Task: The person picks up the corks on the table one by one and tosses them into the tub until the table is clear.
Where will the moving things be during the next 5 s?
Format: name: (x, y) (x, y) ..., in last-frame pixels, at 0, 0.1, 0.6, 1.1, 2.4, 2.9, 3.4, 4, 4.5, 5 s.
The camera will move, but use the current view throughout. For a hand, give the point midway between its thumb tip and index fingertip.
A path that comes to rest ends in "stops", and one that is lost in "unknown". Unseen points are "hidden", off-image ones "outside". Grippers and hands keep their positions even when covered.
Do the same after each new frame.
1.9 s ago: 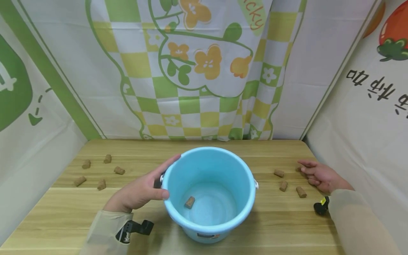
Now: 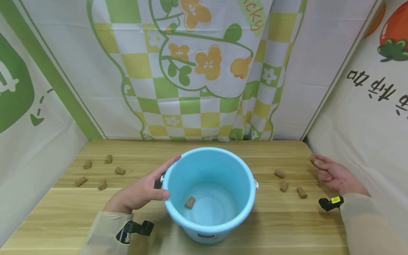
brown cork: (313, 159) (312, 158) (302, 152) (289, 146) (270, 145) (260, 151) (255, 153) (249, 157) (243, 161) (239, 164)
right hand: (306, 157) (304, 156) (294, 149) (280, 143) (263, 145) (254, 150) (248, 152) (240, 157) (235, 160) (232, 162)

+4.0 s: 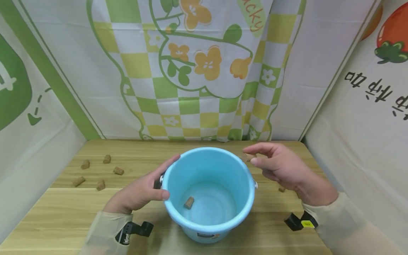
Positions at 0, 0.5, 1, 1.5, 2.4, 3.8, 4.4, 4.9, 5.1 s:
brown cork: (249, 157) (242, 161) (239, 164) (236, 165) (230, 206) hidden hidden hidden hidden
right hand: (240, 157) (235, 160) (231, 162) (229, 164) (227, 165) (245, 152) (258, 149) (267, 149) (271, 149)

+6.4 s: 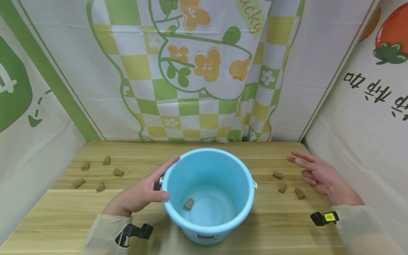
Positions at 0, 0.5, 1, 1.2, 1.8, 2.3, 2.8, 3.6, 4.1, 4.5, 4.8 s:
right hand: (286, 154) (287, 168) (289, 178) (289, 181) (289, 186) (286, 189) (286, 188) (287, 186) (288, 183) stops

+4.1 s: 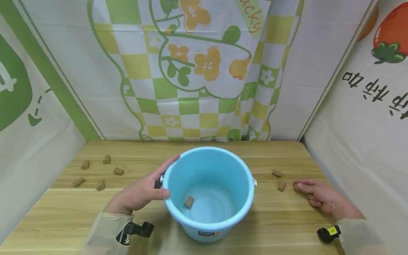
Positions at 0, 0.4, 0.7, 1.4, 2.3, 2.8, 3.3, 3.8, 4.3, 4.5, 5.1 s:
brown cork: (297, 187) (298, 186) (298, 186) (298, 186) (300, 186) (298, 181) (295, 174) (297, 168) (295, 163) (294, 162) (281, 154)
right hand: (287, 182) (287, 181) (287, 181) (288, 180) (292, 178) (292, 174) (290, 169) (292, 162) (290, 157) (290, 155) (277, 149)

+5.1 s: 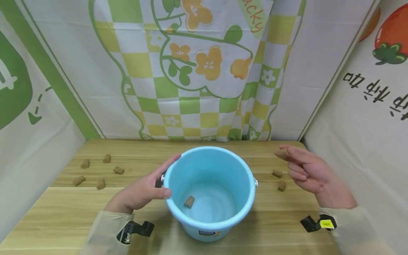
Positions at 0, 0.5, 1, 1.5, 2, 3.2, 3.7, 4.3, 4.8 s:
brown cork: (282, 154) (267, 153) (251, 159) (246, 160) (244, 161) (202, 191) stops
right hand: (278, 149) (262, 149) (247, 154) (240, 155) (238, 157) (237, 156) (243, 153) (273, 143) (283, 144)

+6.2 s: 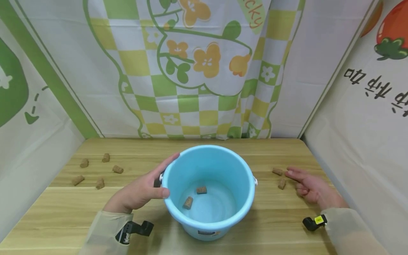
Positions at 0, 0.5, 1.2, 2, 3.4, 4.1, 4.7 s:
brown cork: (282, 183) (282, 183) (282, 183) (281, 184) (283, 182) (284, 180) (284, 175)
right hand: (280, 169) (279, 170) (275, 172) (272, 175) (272, 177) (276, 174) (278, 170)

